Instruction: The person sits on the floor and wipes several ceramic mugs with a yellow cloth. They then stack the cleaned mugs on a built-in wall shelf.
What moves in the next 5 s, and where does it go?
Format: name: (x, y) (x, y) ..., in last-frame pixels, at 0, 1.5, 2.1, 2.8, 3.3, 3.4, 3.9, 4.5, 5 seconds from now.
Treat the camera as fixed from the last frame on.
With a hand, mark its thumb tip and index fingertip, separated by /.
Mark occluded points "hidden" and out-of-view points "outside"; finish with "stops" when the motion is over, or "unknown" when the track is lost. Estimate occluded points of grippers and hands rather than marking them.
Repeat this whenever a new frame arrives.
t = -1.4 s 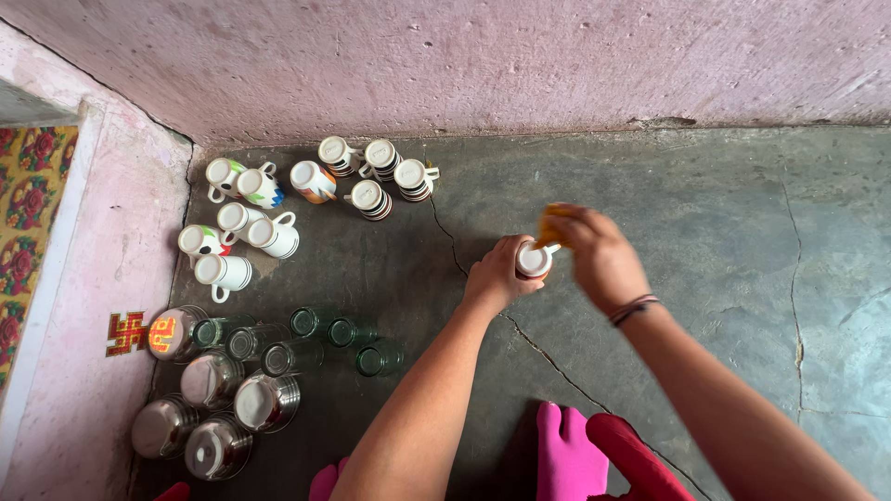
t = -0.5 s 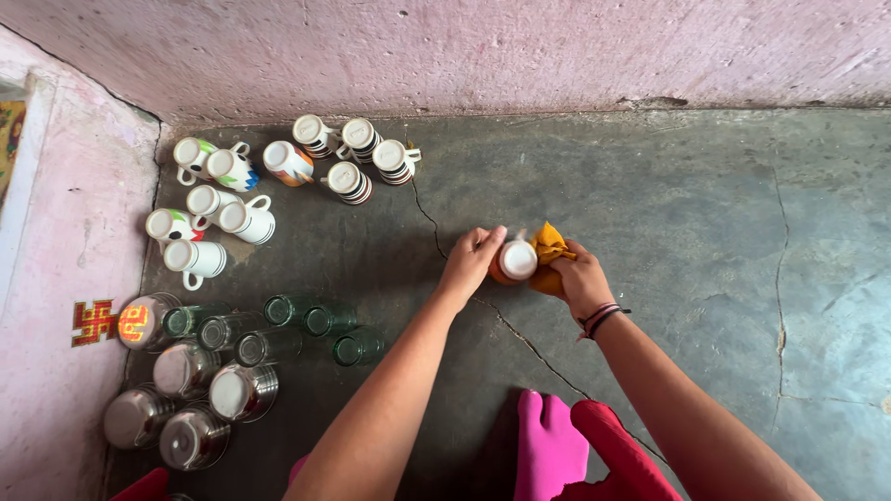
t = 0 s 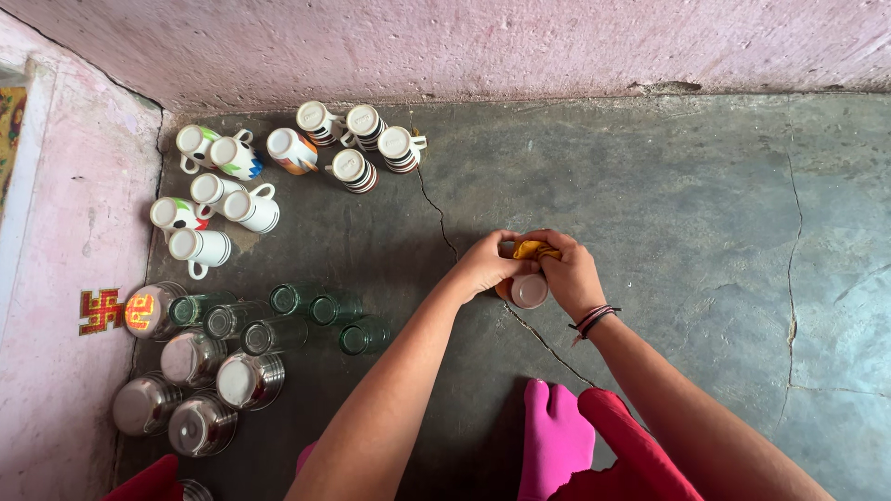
orange mug with maroon band: (525, 288) (514, 251) (505, 252) (523, 252) (516, 244) (515, 242) (508, 233) (549, 266) (528, 260)
yellow cloth: (533, 250) (536, 261) (525, 257) (528, 231) (521, 243) (524, 251) (577, 232) (557, 203) (524, 217)
left hand: (537, 269)/(517, 236) (527, 270)/(523, 247) (523, 269)/(520, 250) (532, 264)/(534, 252) (512, 221)/(531, 236) (515, 222)/(532, 236) (482, 226)/(505, 221) (543, 231)/(557, 244) (520, 253)/(522, 263)
right hand: (545, 260)/(528, 240) (562, 285)/(540, 255) (539, 270)/(521, 248) (547, 245)/(536, 219) (519, 270)/(524, 222) (530, 273)/(521, 232) (592, 250)/(577, 219) (558, 190)/(547, 207) (528, 229)/(524, 214)

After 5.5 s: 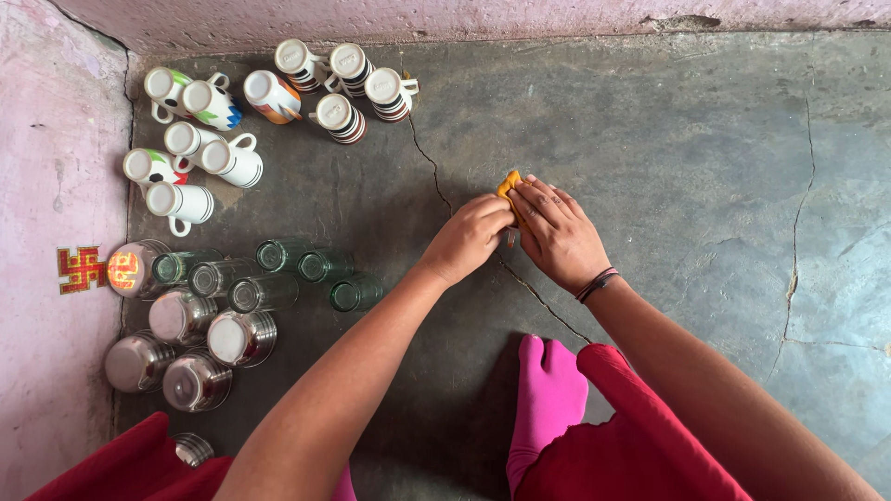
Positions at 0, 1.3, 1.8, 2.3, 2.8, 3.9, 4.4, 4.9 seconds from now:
orange mug with maroon band: (510, 230) (510, 210) (537, 179) (516, 207) (516, 190) (514, 197) (512, 202) (512, 195)
yellow cloth: (510, 191) (523, 218) (553, 186) (520, 252) (556, 188) (546, 187) (533, 245) (542, 222)
left hand: (501, 234)/(510, 221) (510, 236)/(517, 180) (514, 187)/(542, 155) (513, 227)/(523, 177) (492, 210)/(540, 148) (499, 216)/(539, 166) (513, 233)/(511, 182) (503, 227)/(524, 169)
right hand: (521, 226)/(510, 191) (516, 227)/(517, 217) (536, 222)/(526, 207) (507, 235)/(505, 223) (536, 217)/(513, 197) (531, 222)/(505, 217) (515, 228)/(516, 217) (529, 219)/(508, 209)

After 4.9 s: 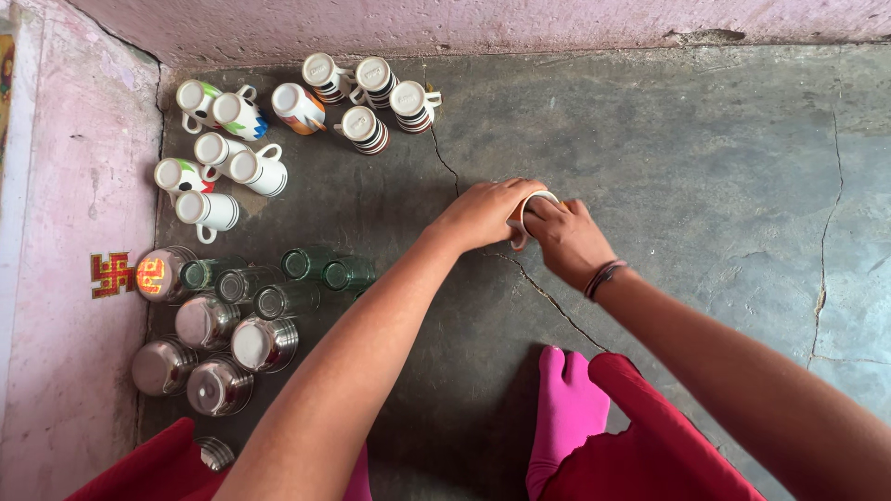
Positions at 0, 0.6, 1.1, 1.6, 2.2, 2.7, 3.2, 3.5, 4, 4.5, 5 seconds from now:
orange mug with maroon band: (529, 213) (530, 212) (544, 219) (531, 214) (525, 224) (532, 220) (520, 223) (523, 220) (511, 212) (512, 206) (456, 188)
yellow cloth: (558, 239) (570, 209) (570, 230) (570, 250) (537, 200) (569, 205) (522, 216) (532, 214) (512, 204) (543, 179) (532, 195)
left hand: (520, 244)/(542, 187) (512, 237)/(534, 183) (530, 245)/(549, 200) (551, 238)/(533, 193) (533, 245)/(522, 188) (535, 249)/(528, 199) (532, 245)/(522, 194) (536, 240)/(521, 195) (527, 235)/(506, 188) (524, 233)/(503, 188) (470, 215)/(448, 166)
right hand: (546, 237)/(525, 227) (545, 238)/(525, 222) (541, 248)/(535, 227) (562, 227)/(554, 220) (541, 224)/(517, 198) (579, 199)/(563, 203) (523, 221)/(513, 207) (528, 216)/(522, 212) (516, 210)/(511, 207) (543, 187)/(537, 167) (506, 193)/(503, 144)

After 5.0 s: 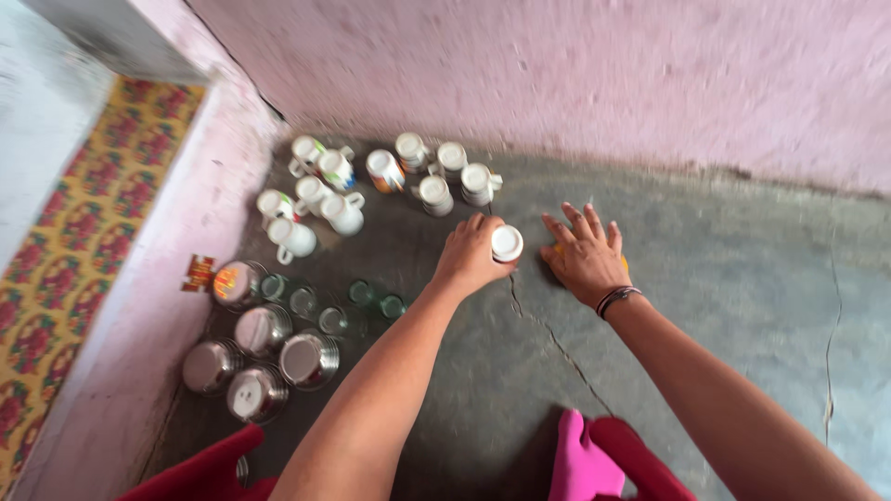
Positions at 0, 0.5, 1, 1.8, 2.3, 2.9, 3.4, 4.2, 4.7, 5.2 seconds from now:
orange mug with maroon band: (505, 245) (367, 153) outside hidden hidden hidden hidden hidden hidden hidden
yellow cloth: (568, 260) (575, 357) hidden hidden hidden hidden hidden hidden hidden hidden
left hand: (513, 269)/(502, 226) (360, 203)/(348, 119) unknown
right hand: (546, 256)/(549, 217) (403, 179)/(352, 78) unknown

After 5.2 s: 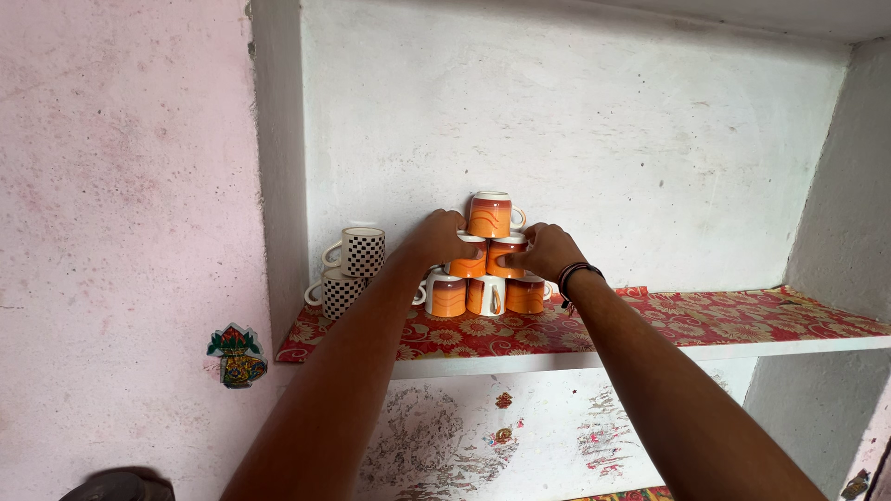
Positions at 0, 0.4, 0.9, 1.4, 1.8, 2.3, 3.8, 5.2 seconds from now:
left hand: (480, 256)/(461, 227) (491, 221)/(471, 214) (500, 223)/(463, 212) (495, 194)/(453, 192) (523, 221)/(529, 201) (708, 344)/(733, 334) outside outside
right hand: (501, 265)/(526, 246) (502, 214)/(517, 207) (503, 218)/(511, 208) (522, 214)/(528, 195) (602, 231)/(600, 202) (774, 343)/(757, 307) outside outside

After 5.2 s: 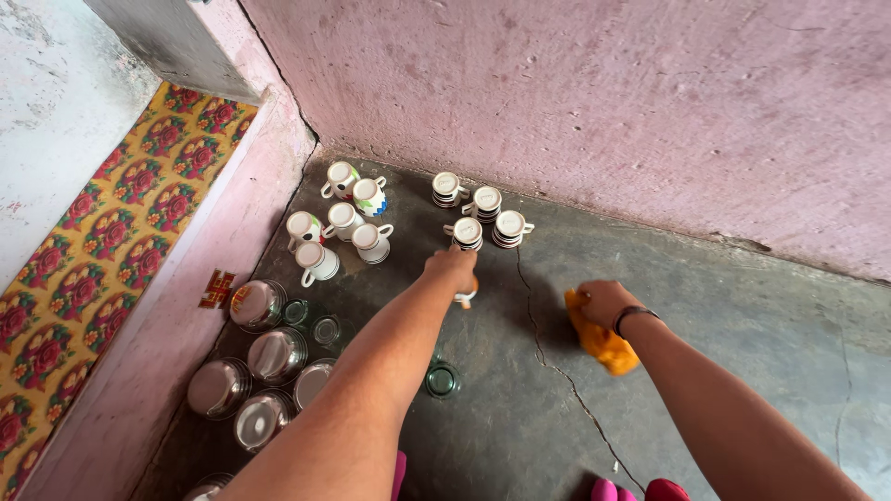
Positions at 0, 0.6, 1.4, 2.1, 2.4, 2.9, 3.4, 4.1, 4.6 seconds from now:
yellow cloth: (601, 334) (584, 192) (571, 183) (642, 291) (632, 271) (629, 246) (668, 135) (526, 158) (540, 199)
white and orange patterned mug: (465, 289) (537, 192) (528, 127) (529, 311) (538, 304) (554, 294) stops
left hand: (466, 285)/(468, 262) (541, 171)/(554, 164) (553, 70)/(544, 114) (534, 309)/(543, 284) (547, 304)/(552, 277) (604, 251)/(605, 209) (520, 108)/(506, 102) (561, 124)/(553, 101) (550, 155)/(554, 123)
right hand: (583, 304)/(578, 297) (600, 154)/(598, 142) (531, 180)/(529, 134) (648, 282)/(622, 267) (643, 274)/(625, 245) (639, 249)/(614, 223) (702, 130)/(684, 94) (615, 160)/(625, 77) (577, 166)/(581, 153)

